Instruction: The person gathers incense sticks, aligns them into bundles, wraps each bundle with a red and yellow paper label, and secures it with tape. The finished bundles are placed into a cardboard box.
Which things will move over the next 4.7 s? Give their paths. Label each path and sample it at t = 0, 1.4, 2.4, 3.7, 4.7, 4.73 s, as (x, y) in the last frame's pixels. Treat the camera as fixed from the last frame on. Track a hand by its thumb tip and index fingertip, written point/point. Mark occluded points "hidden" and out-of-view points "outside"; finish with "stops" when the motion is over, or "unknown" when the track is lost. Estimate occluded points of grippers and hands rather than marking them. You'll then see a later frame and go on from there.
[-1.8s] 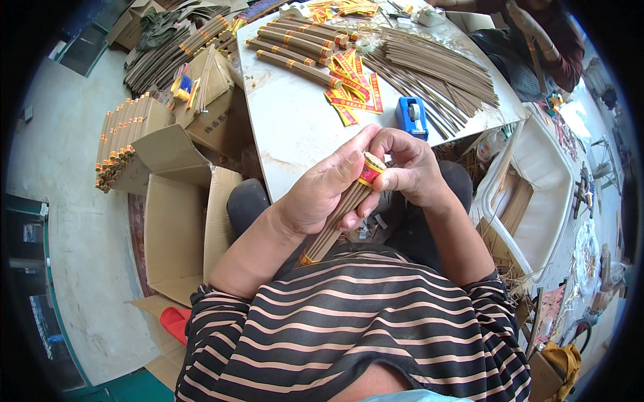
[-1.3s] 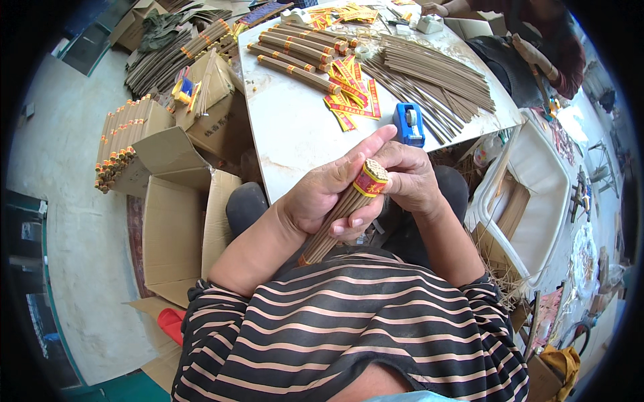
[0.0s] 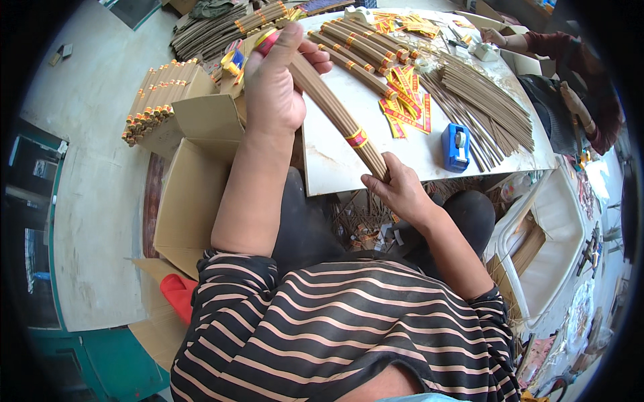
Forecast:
incense bundle with red and yellow labels: (330, 106) (299, 126) (250, 223) hidden hidden hidden
left hand: (293, 27)/(299, 37) (300, 114)/(324, 118) (251, 220)/(251, 219) (194, 180)/(198, 183) (347, 96)/(348, 91) (348, 98)/(349, 94)
right hand: (363, 179)/(380, 175) (326, 194)/(328, 189) (319, 178)/(339, 178) (348, 173)/(351, 179) (494, 137)/(498, 130) (494, 135)/(498, 126)

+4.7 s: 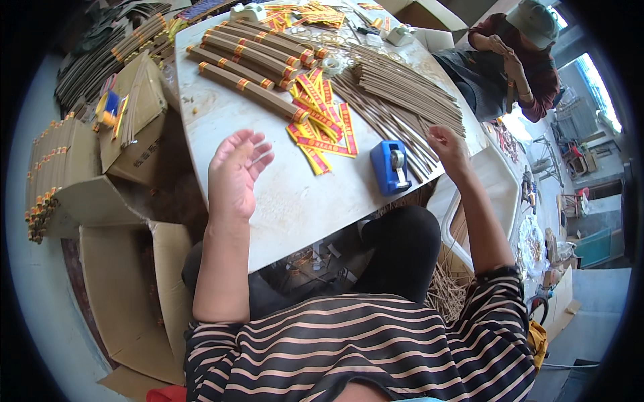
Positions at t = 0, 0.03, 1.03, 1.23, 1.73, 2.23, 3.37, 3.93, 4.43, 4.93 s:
unlabeled bunch of incense sticks: hidden hidden (395, 92) (395, 92) (393, 91) (396, 88) (348, 95) (259, 159) (254, 150) (235, 147)
left hand: (249, 141)/(248, 130) (250, 143)/(249, 133) (253, 148)/(256, 143) (253, 150)/(256, 144) unknown
right hand: (428, 140)/(431, 129) (426, 136)/(429, 124) (410, 112)/(409, 103) (410, 111)/(410, 100) (410, 109)/(407, 100) (408, 103)/(411, 99) (301, 96)/(307, 93) (239, 198)/(232, 160) (247, 200)/(255, 185) (256, 208)/(260, 198)

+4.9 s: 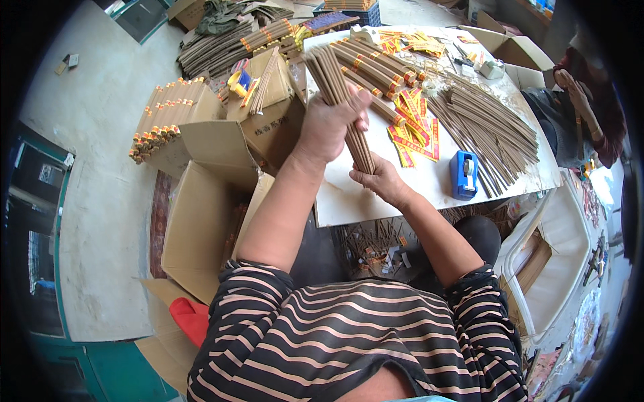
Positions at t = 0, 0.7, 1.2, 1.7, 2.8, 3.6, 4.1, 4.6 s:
unlabeled bunch of incense sticks: (347, 119) (334, 184) (348, 196) (353, 200) (359, 205) (357, 206) (362, 206) (365, 196)
left hand: (365, 93)/(357, 99) (321, 130)/(320, 132) (327, 145)/(343, 139) (329, 185)/(351, 142) (324, 183)/(360, 146) (319, 179)/(348, 152) (350, 153)/(352, 149) (356, 146)/(354, 145)
right hand: (352, 174)/(357, 170) (353, 246)/(358, 241) (377, 240)/(363, 242) (390, 229)/(369, 235) (398, 229)/(373, 231) (385, 250)/(374, 234) (382, 241)/(369, 236) (376, 248)/(368, 234)

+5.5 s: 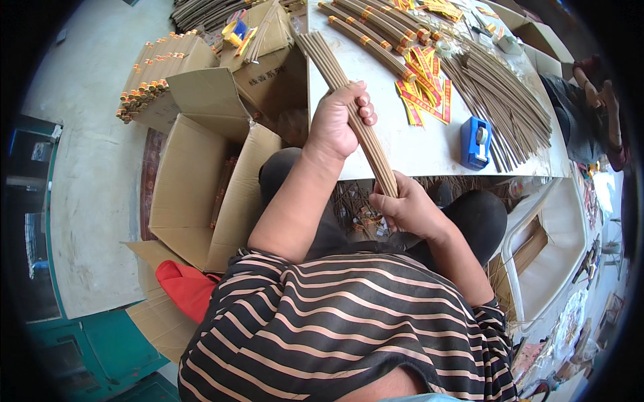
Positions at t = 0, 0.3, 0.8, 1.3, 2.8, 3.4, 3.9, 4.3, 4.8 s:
unlabeled bunch of incense sticks: (362, 126) (359, 102) (380, 89) (353, 94) (352, 110) (360, 122) (361, 126) (356, 127) (363, 124)
left hand: (361, 83)/(354, 92) (375, 77)/(365, 82) (406, 97)/(397, 99) (369, 68)/(363, 84) (363, 86)/(356, 96) (359, 85)/(352, 99) (351, 78)/(345, 99) (345, 81)/(341, 99) (349, 80)/(350, 97)
right hand: (373, 200)/(380, 195) (373, 178)/(381, 174) (366, 136)/(370, 125) (361, 155)/(373, 158) (363, 173)/(374, 173) (360, 173)/(372, 174) (388, 205)/(394, 205) (520, 136)/(519, 135) (522, 119)/(522, 115)

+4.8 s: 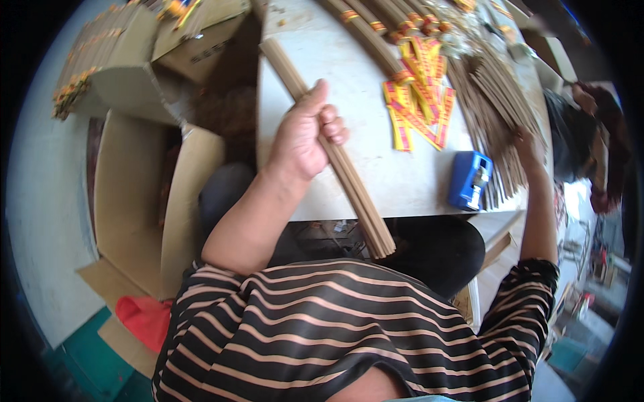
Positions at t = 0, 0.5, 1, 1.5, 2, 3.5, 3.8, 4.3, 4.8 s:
unlabeled bunch of incense sticks: (333, 149) (335, 147) (335, 155) (331, 155) (331, 151) (370, 105) (378, 133) (308, 136) (313, 135)
few loose incense sticks: hidden (520, 109) (391, 156) (333, 131) hidden hidden hidden hidden hidden
left hand: (320, 80)/(318, 107) (325, 81)/(326, 105) (319, 82)/(324, 111) (305, 85)/(340, 93) (325, 91)/(344, 105) (403, 137)/(391, 100) (415, 150)/(398, 117) (309, 63)/(302, 67) (313, 58)/(306, 75)
right hand: (518, 138)/(518, 133) (532, 125)/(534, 122) (386, 156)/(378, 146) (333, 145)/(338, 123) (325, 151)/(329, 124) (321, 162)/(329, 131) (326, 159)/(338, 115) (309, 206)/(323, 198) (313, 203)/(327, 199)

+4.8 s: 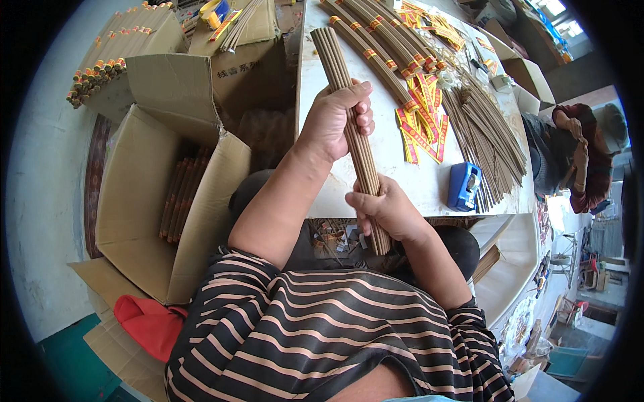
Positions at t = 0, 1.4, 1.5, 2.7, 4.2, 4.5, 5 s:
unlabeled bunch of incense sticks: (357, 139) (359, 147) (359, 147) (359, 145) (336, 139) (333, 141) (287, 120)
thin pair of incense sticks: hidden hidden hidden hidden hidden (351, 173) (399, 162)
left hand: (367, 81)/(359, 93) (365, 86)/(355, 95) (367, 87)/(357, 96) (364, 89)/(349, 98) (346, 99)/(342, 129) (327, 89)/(330, 111) (267, 72)/(270, 95)
right hand: (349, 196)/(358, 195) (349, 202)/(360, 199) (350, 202)/(360, 200) (354, 209)/(363, 208) (358, 192)/(371, 189) (368, 204)/(375, 195) (418, 207)/(422, 204)

